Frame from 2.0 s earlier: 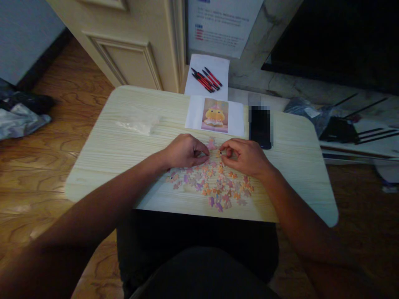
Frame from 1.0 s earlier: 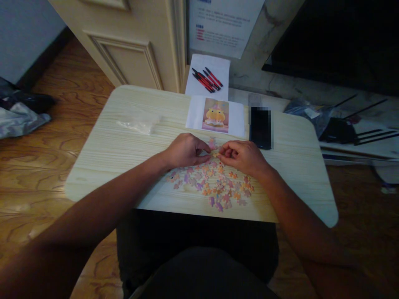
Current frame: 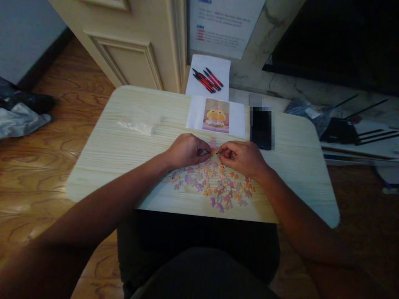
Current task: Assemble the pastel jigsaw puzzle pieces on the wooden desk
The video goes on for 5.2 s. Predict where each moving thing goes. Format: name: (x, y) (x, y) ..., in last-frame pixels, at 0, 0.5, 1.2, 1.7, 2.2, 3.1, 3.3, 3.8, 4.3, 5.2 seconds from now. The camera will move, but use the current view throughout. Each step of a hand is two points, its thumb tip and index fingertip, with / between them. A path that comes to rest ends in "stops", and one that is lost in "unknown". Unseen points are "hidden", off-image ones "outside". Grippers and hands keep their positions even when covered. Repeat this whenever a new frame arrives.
left hand: (207, 155)/(208, 157) (207, 154)/(208, 157) (206, 153)/(205, 157) (207, 154)/(202, 160) (205, 154)/(206, 156) (205, 151)/(205, 155) (206, 151)/(205, 155) (206, 151)/(205, 156) (205, 151)/(206, 155) (204, 146)/(206, 150)

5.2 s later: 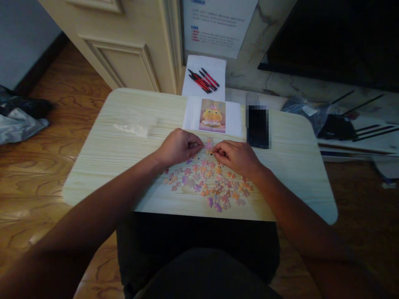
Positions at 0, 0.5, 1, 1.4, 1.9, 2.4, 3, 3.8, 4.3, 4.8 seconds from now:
pale puzzle piece with black dot: (198, 158) (198, 158) (198, 158) (198, 158) (198, 158) (198, 158) (206, 152) stops
left hand: (201, 146)/(203, 151) (200, 145)/(201, 149) (201, 145)/(201, 148) (194, 147)/(197, 150) (193, 156)/(194, 158) (193, 156)/(196, 157) (203, 153)/(205, 152) (204, 153)/(205, 153) stops

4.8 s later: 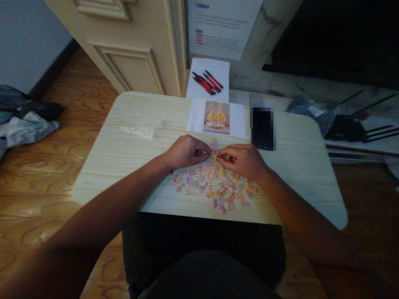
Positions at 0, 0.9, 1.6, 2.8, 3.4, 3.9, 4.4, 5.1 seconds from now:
left hand: (208, 156)/(210, 157) (206, 152)/(209, 154) (208, 150)/(214, 151) (199, 139)/(206, 139) (199, 140)/(205, 140) (206, 148)/(208, 150) (209, 159)/(204, 161) (210, 159)/(205, 160)
right hand: (220, 159)/(218, 159) (227, 156)/(226, 156) (228, 157)/(228, 158) (218, 161)/(217, 162) (218, 159)/(217, 160) stops

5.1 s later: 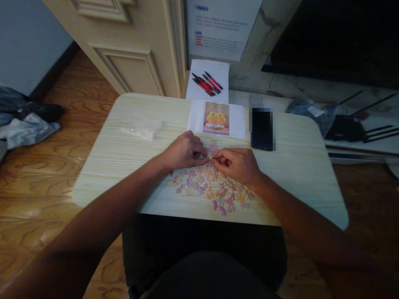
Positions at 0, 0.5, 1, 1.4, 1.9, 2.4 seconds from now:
left hand: (209, 160)/(205, 161) (207, 157)/(205, 160) (204, 153)/(201, 158) (204, 152)/(197, 159) stops
right hand: (215, 160)/(216, 162) (213, 160)/(213, 161) (211, 161)/(210, 161) (211, 161)/(209, 162) (212, 162)/(210, 163) (216, 151)/(210, 148)

